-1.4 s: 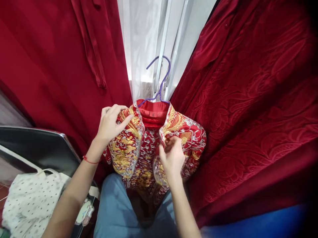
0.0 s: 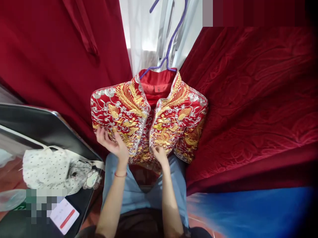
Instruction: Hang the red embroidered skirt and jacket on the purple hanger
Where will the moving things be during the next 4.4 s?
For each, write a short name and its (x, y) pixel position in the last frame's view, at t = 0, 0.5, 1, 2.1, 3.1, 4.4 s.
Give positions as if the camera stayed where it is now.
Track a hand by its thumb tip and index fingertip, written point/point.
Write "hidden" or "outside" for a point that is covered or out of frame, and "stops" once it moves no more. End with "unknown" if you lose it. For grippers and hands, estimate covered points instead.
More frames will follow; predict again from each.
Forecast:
red and gold embroidered jacket: (152, 119) (151, 113) (151, 113) (149, 111) (151, 109) (152, 114)
left hand: (117, 133)/(105, 128) (138, 155)/(137, 154) (148, 157)/(147, 154) (144, 153)/(144, 155) stops
right hand: (152, 146)/(154, 151) (151, 152)/(153, 152) (151, 154)/(151, 152) (147, 157)/(148, 154) (147, 156)/(148, 153) (146, 153)/(147, 155)

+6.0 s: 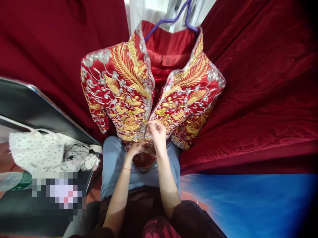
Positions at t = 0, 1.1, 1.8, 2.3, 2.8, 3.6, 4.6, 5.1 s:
red and gold embroidered jacket: (153, 96) (153, 105) (154, 105) (151, 103) (153, 103) (156, 101) (153, 103) (154, 106)
left hand: (145, 141)/(144, 145) (147, 127)/(146, 123) (148, 124)/(147, 126) unknown
right hand: (149, 122)/(148, 125) (162, 88)/(156, 94) (167, 83)/(167, 91) (201, 77)/(205, 70) (202, 88)/(220, 71) (200, 78)/(207, 76) (184, 84)/(196, 76) (159, 89)/(160, 93)

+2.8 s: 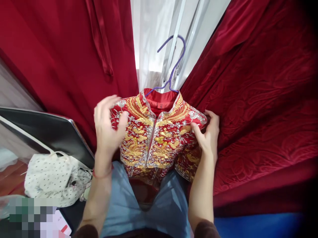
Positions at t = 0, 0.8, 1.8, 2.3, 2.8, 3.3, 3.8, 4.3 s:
red and gold embroidered jacket: (154, 132) (156, 131) (153, 133) (154, 136) (156, 137) (155, 136) (154, 138) (155, 139)
right hand: (191, 122)/(203, 111) (187, 116)/(194, 114) (176, 121)/(184, 115) (157, 123)/(159, 125) (160, 122)/(158, 124) (159, 122)/(157, 128) (157, 127)/(155, 135) (157, 143)/(154, 148)

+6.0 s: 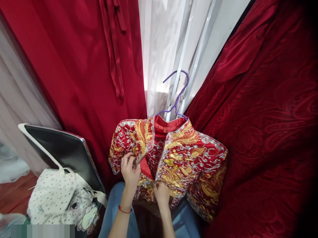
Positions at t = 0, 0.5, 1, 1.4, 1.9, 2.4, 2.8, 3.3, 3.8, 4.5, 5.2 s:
red and gold embroidered jacket: (169, 159) (169, 160) (172, 160) (170, 161) (176, 169) (180, 173) (185, 176) (196, 184) (194, 202) hidden outside
red embroidered skirt: (149, 172) (149, 172) (149, 172) (149, 172) (149, 172) (149, 172) (149, 172) (149, 172) (146, 169) (160, 208) (175, 234)
purple hanger: (176, 104) (176, 104) (176, 104) (176, 104) (176, 104) (176, 104) (174, 107) (174, 106) (174, 107) (170, 109) (170, 109)
left hand: (136, 160)/(137, 159) (131, 162)/(132, 159) (117, 152)/(115, 147) (142, 145)/(122, 132) (109, 127)/(108, 120) (120, 113)/(124, 117) (165, 112)/(163, 115) (160, 111)/(158, 117) (199, 146)/(192, 137) (195, 163)/(186, 150) outside

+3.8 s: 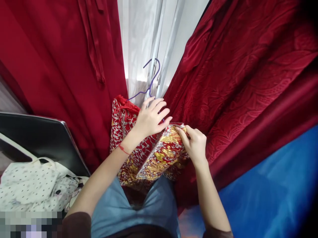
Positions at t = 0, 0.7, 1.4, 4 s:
red and gold embroidered jacket: (164, 153) (212, 208) (153, 220) (124, 209)
red embroidered skirt: (130, 136) (142, 164) (150, 164) (150, 164)
left hand: (167, 116)/(163, 111) (165, 129)/(159, 123) (167, 203)/(145, 184) unknown
right hand: (178, 128)/(182, 138) (273, 187)/(286, 217) (152, 182)/(160, 182) (154, 207)/(151, 208)

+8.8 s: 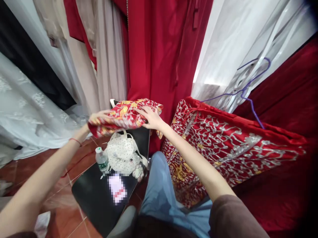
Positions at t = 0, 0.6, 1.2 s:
red and gold embroidered jacket: (127, 116) (136, 120) (136, 120)
red embroidered skirt: (214, 152) (210, 165) (203, 158)
purple hanger: (243, 90) (243, 90) (237, 93)
left hand: (104, 113)/(109, 114) (152, 119)/(151, 119) (199, 109)/(195, 106)
right hand: (141, 121)/(134, 108) (177, 134)/(173, 126) (270, 149)/(262, 128)

